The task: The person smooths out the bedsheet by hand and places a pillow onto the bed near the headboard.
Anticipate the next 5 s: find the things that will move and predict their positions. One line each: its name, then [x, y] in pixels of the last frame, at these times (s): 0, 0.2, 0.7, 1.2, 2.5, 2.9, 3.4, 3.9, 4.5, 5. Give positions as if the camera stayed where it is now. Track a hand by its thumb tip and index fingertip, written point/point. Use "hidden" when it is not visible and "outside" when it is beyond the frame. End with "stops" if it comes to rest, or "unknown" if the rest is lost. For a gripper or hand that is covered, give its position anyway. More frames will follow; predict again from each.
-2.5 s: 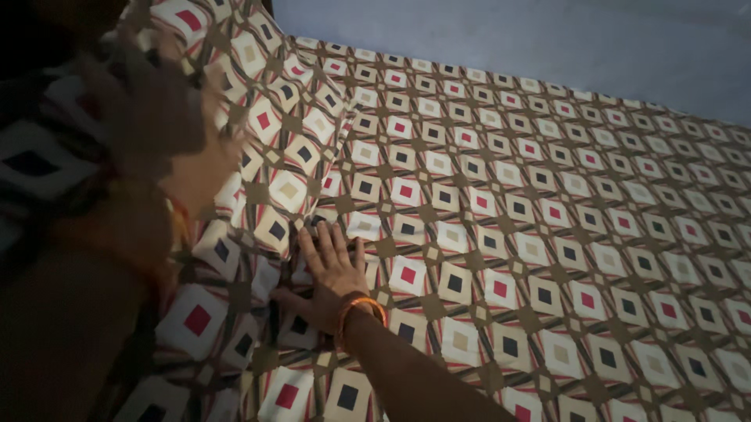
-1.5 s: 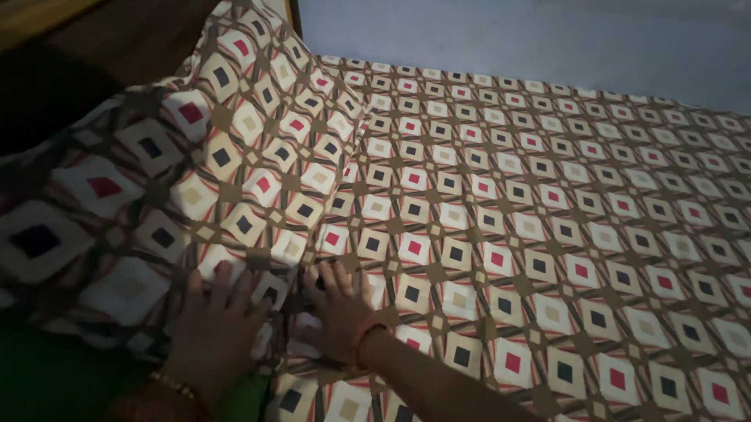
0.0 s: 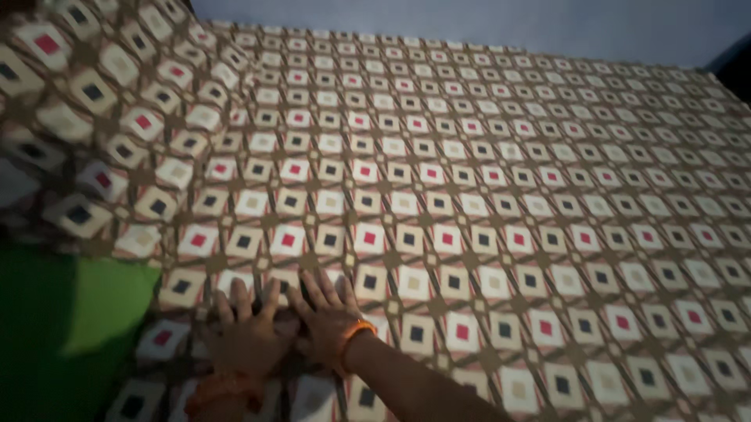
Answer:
left hand: [299, 320]/[276, 279] [309, 338]/[285, 297] [318, 391]/[299, 334] [311, 395]/[294, 346] [313, 398]/[294, 342] [314, 398]/[295, 344] [317, 397]/[296, 342] [330, 416]/[305, 365] outside outside
right hand: [296, 348]/[293, 289] [299, 358]/[301, 301] [309, 415]/[307, 348] outside/[306, 351] [304, 418]/[322, 361] [302, 419]/[323, 362] outside/[323, 379] outside/[341, 404] outside outside

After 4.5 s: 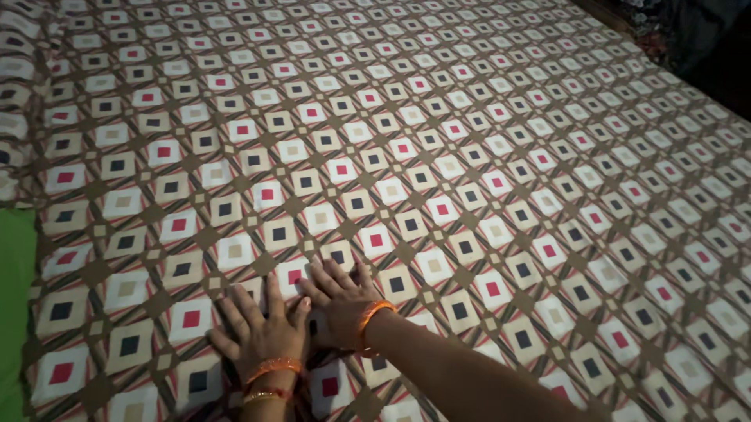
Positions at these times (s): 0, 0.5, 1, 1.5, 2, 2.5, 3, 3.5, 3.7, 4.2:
left hand: [308, 302]/[269, 276] [316, 304]/[277, 281] [319, 306]/[277, 282] [318, 307]/[278, 281] [321, 303]/[282, 278] [325, 308]/[283, 284] [382, 347]/[330, 321] [424, 379]/[364, 352] [447, 395]/[381, 370] outside/[440, 394]
right hand: [309, 341]/[304, 281] [328, 350]/[318, 283] [332, 351]/[325, 287] [335, 348]/[328, 287] [335, 347]/[329, 286] [342, 353]/[332, 293] [394, 386]/[376, 322] [430, 420]/[408, 346] outside/[428, 358] outside/[498, 393]

